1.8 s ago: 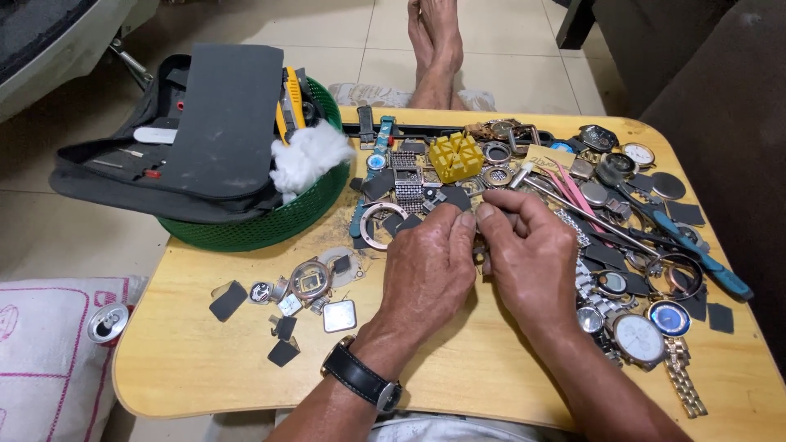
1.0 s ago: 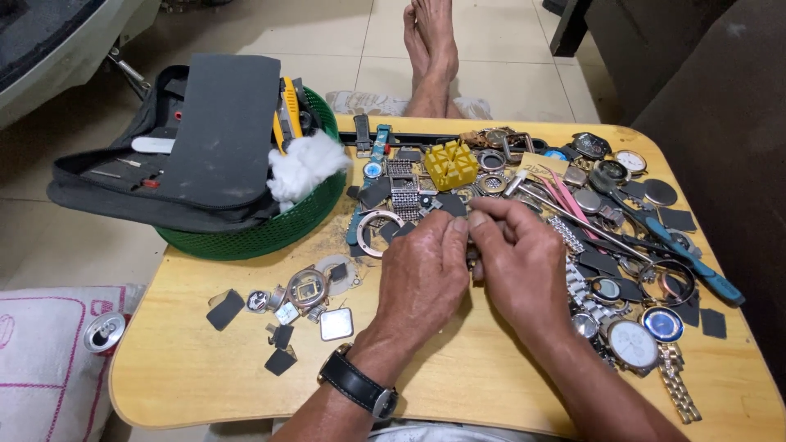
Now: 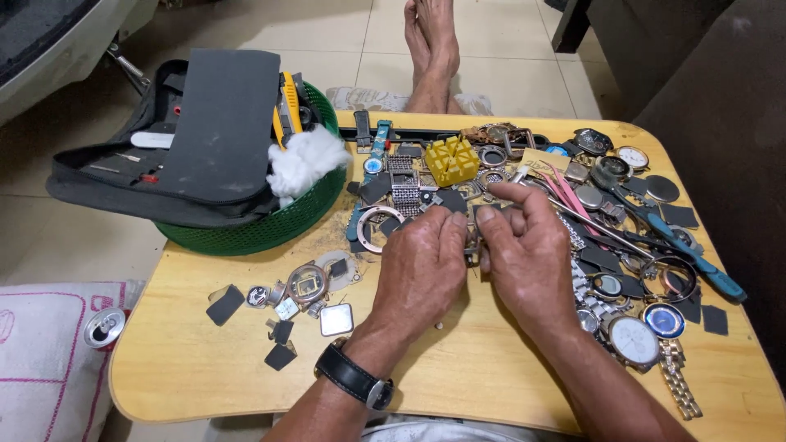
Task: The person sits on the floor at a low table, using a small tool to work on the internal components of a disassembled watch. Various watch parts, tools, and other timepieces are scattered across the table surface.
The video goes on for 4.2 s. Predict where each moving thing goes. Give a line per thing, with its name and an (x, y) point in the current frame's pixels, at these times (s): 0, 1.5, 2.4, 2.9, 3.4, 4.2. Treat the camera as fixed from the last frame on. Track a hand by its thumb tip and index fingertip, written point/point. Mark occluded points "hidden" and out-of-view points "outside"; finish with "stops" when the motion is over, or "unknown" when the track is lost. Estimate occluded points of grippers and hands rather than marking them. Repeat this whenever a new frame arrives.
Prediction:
right hand: (488, 213)/(492, 189) (479, 219)/(482, 203) (481, 222)/(489, 201) (485, 214)/(495, 196) (493, 211)/(498, 195) (482, 206)/(480, 203)

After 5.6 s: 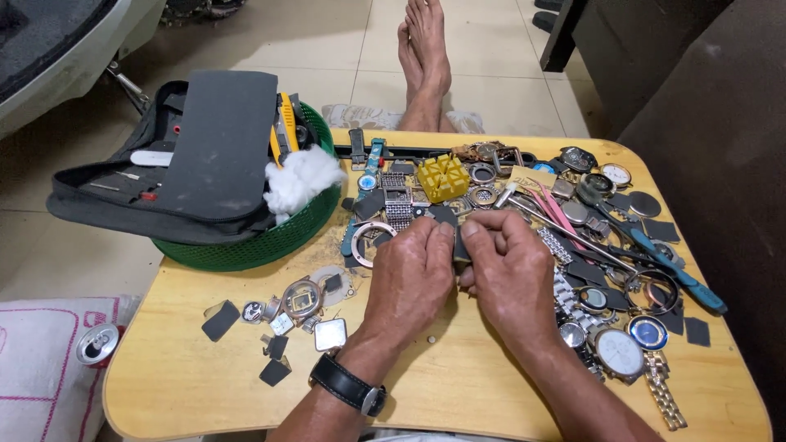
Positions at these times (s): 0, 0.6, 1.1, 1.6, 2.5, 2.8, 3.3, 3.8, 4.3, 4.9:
right hand: (472, 228)/(471, 222) (478, 225)/(476, 218) (477, 225)/(476, 222) (474, 223)/(474, 219) (469, 231)/(470, 226) (478, 228)/(476, 225) (470, 244)/(472, 223) (467, 232)/(475, 222) stops

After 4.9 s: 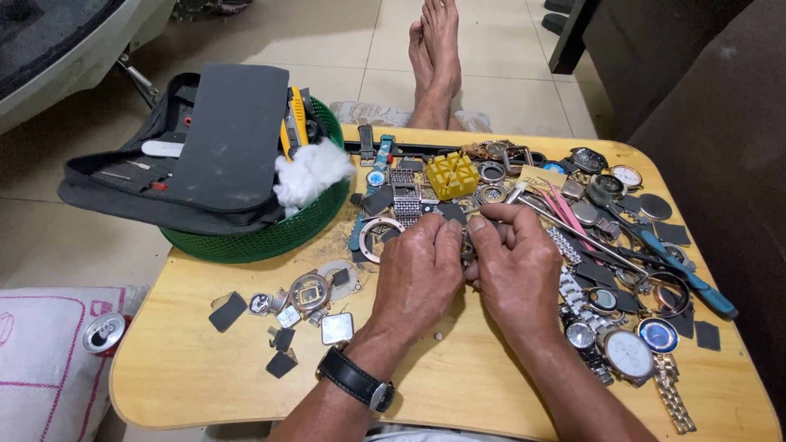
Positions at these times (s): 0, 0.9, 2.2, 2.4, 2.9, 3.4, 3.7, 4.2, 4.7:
small dark sandpaper piece: (469, 242) (467, 241) (467, 241) (470, 237) (469, 234) (465, 236) (466, 234) (473, 219) (473, 217)
small metal watch case: (467, 253) (463, 251) (468, 251) (468, 250) hidden hidden hidden (471, 238) (470, 237)
right hand: (481, 223)/(488, 211) (476, 226)/(487, 215) (476, 225)/(477, 215) (478, 218)/(479, 209) (477, 215)/(474, 209) (472, 219)/(470, 211) (480, 215)/(477, 208) (482, 210)/(484, 195) (484, 211)/(485, 196)

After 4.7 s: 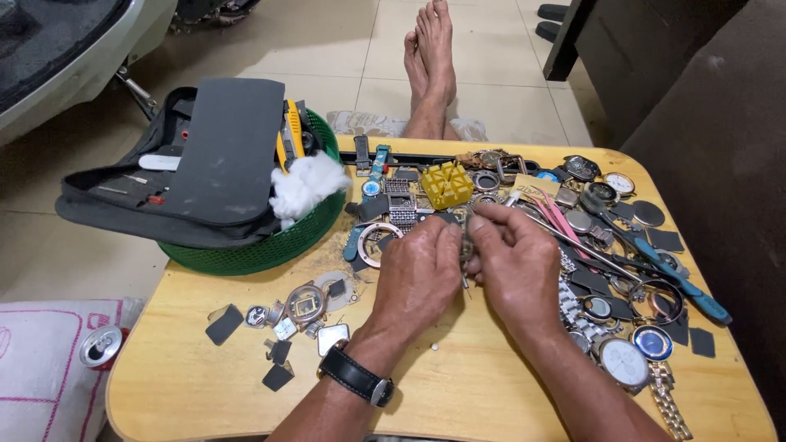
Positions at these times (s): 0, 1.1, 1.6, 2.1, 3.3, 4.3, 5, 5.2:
small metal watch case: (465, 249) (459, 251) (457, 255) (454, 238) (460, 239) (455, 244) stops
silver rectangular watch case with wide link bracelet: (400, 205) (400, 205) (400, 205) (400, 205) (400, 205) (406, 194) (434, 202) (436, 230)
left hand: (451, 228)/(460, 248) (444, 224)/(454, 249) (443, 222)/(454, 245) (446, 230)/(458, 240) (436, 236)/(448, 246) (413, 202)/(383, 195) (436, 184)/(432, 192) (439, 213)/(444, 217)
right hand: (478, 223)/(479, 209) (480, 229)/(472, 215) (473, 234)/(469, 220) (476, 227)/(475, 212) (493, 220)/(500, 201) (482, 226)/(487, 214) (487, 221)/(493, 209) (485, 222)/(492, 208)

